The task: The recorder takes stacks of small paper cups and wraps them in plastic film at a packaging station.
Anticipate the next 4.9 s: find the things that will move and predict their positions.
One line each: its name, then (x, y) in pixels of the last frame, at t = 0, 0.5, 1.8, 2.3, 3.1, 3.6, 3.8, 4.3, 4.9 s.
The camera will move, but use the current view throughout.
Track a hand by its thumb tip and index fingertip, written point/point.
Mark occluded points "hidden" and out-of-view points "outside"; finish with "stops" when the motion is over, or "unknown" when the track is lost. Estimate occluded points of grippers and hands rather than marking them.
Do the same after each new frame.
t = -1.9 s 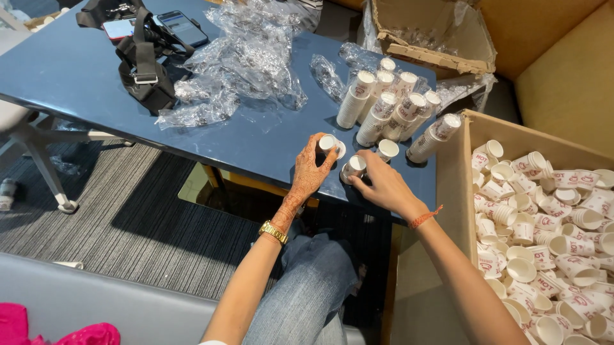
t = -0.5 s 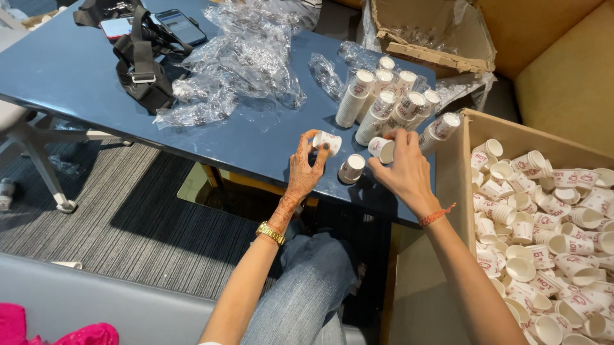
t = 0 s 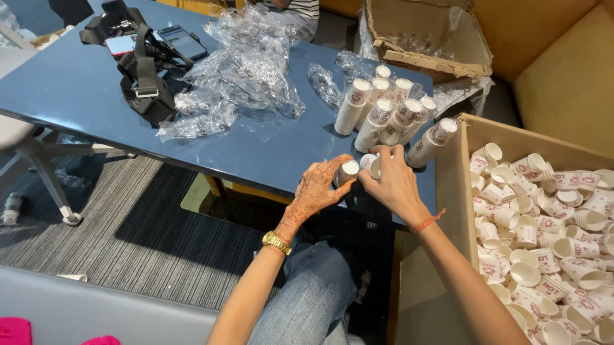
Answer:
white paper cup: (370, 165) (346, 163) hidden hidden hidden hidden hidden hidden hidden
white paper cup: hidden (388, 160) (380, 159) (352, 164) hidden hidden hidden hidden hidden
right hand: (361, 175)/(375, 153) (349, 169)/(343, 147) (376, 169)/(385, 156) (347, 178)/(349, 152) (486, 168)/(509, 167) (471, 218)/(485, 210) (464, 218)/(481, 207) (475, 213)/(506, 237) (501, 178)/(524, 179)

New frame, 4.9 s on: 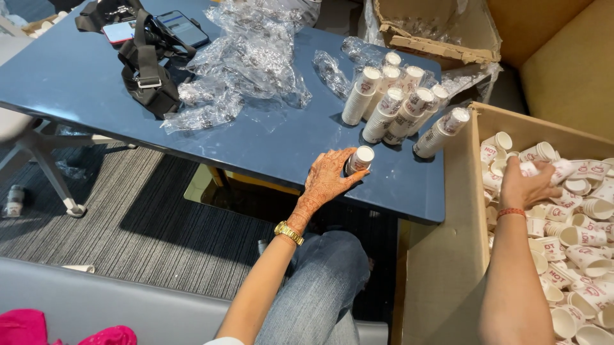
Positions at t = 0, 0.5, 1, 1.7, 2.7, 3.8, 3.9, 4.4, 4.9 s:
short stack of paper cups: (542, 171) (421, 136) (364, 150) (365, 150) (379, 132) (388, 158) (390, 158) (388, 154) (376, 137)
white paper cup: hidden hidden (355, 146) (353, 146) (329, 132) (373, 151) (374, 150) (365, 148) hidden
few nested paper cups: hidden (410, 161) (365, 176) (367, 178) (387, 168) (389, 179) (389, 180) (390, 179) (379, 174)
left hand: (366, 176)/(354, 149) (367, 173)/(353, 141) (330, 151)/(347, 133) (346, 151)/(349, 143) (315, 133)/(326, 129) (373, 167)/(366, 139) (375, 165)/(366, 140) (369, 163)/(359, 138) (355, 160)/(342, 135)
right hand: (513, 162)/(536, 163) (399, 153)/(411, 147) (365, 183)/(358, 165) (368, 179)/(362, 162) (382, 174)/(381, 151) (384, 195)/(386, 170) (384, 195)/(388, 170) (385, 191)/(388, 169) (371, 174)/(375, 156)

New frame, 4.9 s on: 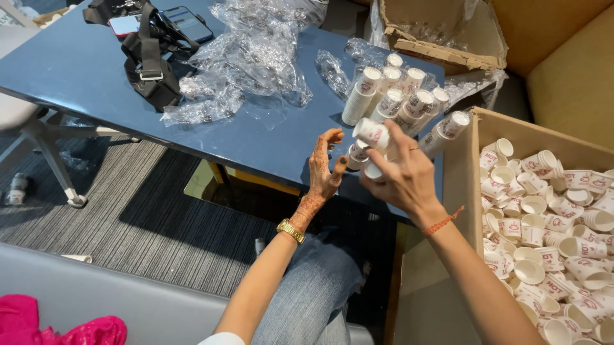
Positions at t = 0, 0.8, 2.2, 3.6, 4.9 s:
short stack of paper cups: (372, 133) (324, 143) (326, 143) (339, 164) (338, 165)
few nested paper cups: (374, 172) (354, 179) (388, 175) (366, 151) (355, 145)
left hand: (350, 156)/(338, 131) (325, 136)/(322, 136) (336, 142)/(317, 125) (355, 157)/(344, 152) (336, 143)/(347, 148)
right hand: (366, 172)/(371, 153) (345, 182)/(353, 167) (387, 190)/(392, 163) (365, 163)/(372, 140) (364, 165)/(369, 135)

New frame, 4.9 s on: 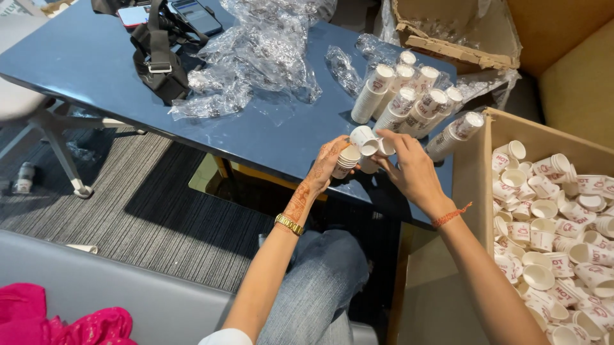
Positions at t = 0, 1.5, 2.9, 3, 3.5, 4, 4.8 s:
short stack of paper cups: (346, 160) (350, 160) (339, 148) (343, 148) (346, 150) (349, 154) (352, 151)
white paper cup: hidden hidden (407, 150) (406, 147) (397, 139) (378, 142) hidden
left hand: (345, 137)/(356, 143) (352, 138)/(362, 138) (343, 136)/(339, 133) (348, 142)/(344, 134) (360, 143)/(354, 136) (363, 146)/(362, 143) (331, 133)/(332, 133)
right hand: (373, 160)/(380, 130) (378, 163)/(376, 138) (399, 161)/(415, 134) (398, 158)/(411, 133) (392, 151)/(405, 119) (376, 158)/(383, 133) (387, 161)/(393, 131)

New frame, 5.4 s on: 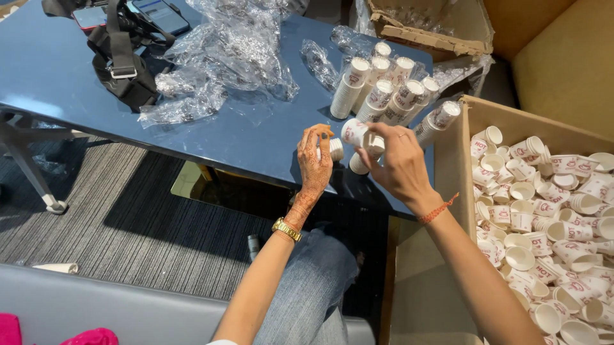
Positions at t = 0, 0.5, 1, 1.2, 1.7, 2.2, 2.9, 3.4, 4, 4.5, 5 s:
short stack of paper cups: (331, 149) (336, 151) (337, 149) (338, 148) (332, 143) (331, 139) (339, 140) (327, 143) (338, 142) (326, 136) (325, 134)
white paper cup: (358, 134) (373, 144) (369, 140) (369, 149) hidden hidden hidden hidden hidden hidden hidden
white paper cup: hidden hidden hidden hidden hidden hidden (352, 132) (366, 124) (347, 134) (401, 126) (403, 122)
left hand: (327, 135)/(329, 134) (342, 145)/(335, 143) (344, 143)/(335, 141) (347, 144)/(337, 140) (337, 137)/(329, 133) (339, 145)/(327, 123) (345, 152)/(337, 125) (334, 149)/(324, 128) (349, 152)/(333, 135) (339, 141)/(320, 125) (338, 141)/(317, 124)
right hand: (360, 150)/(372, 127) (370, 148)/(375, 132) (366, 148)/(379, 132) (363, 161)/(374, 144) (357, 164)/(374, 135) (349, 165)/(365, 130) (362, 144)/(363, 136) (382, 130)/(383, 126) (362, 144)/(363, 137) (417, 120)/(418, 119) (388, 125)/(423, 115)

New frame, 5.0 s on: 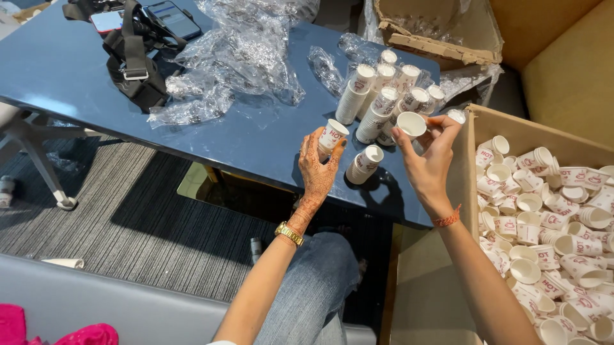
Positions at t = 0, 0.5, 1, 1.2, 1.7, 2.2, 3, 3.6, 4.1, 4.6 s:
short stack of paper cups: (332, 138) (333, 139) (339, 143) (349, 148) (327, 148) (326, 146) (338, 151) (338, 152) (342, 149) (345, 147)
white paper cup: (410, 127) (393, 142) hidden hidden hidden hidden hidden hidden hidden hidden
white paper cup: hidden hidden hidden hidden (378, 138) (399, 135) (374, 161) hidden hidden hidden
left hand: (345, 145)/(325, 128) (345, 145)/(326, 130) (350, 150)/(333, 132) (355, 159)/(344, 136) (348, 147)/(332, 131) (339, 144)/(320, 127) (353, 153)/(343, 132) (351, 152)/(344, 136) (346, 149)/(344, 136) (348, 157)/(341, 137)
right hand: (395, 129)/(430, 120) (379, 148)/(394, 130) (359, 166)/(377, 124) (360, 159)/(365, 136) (380, 145)/(385, 140) (388, 141)/(424, 124) (363, 176)/(369, 153) (354, 167)/(357, 149) (365, 157)/(366, 144) (365, 155)/(369, 147)

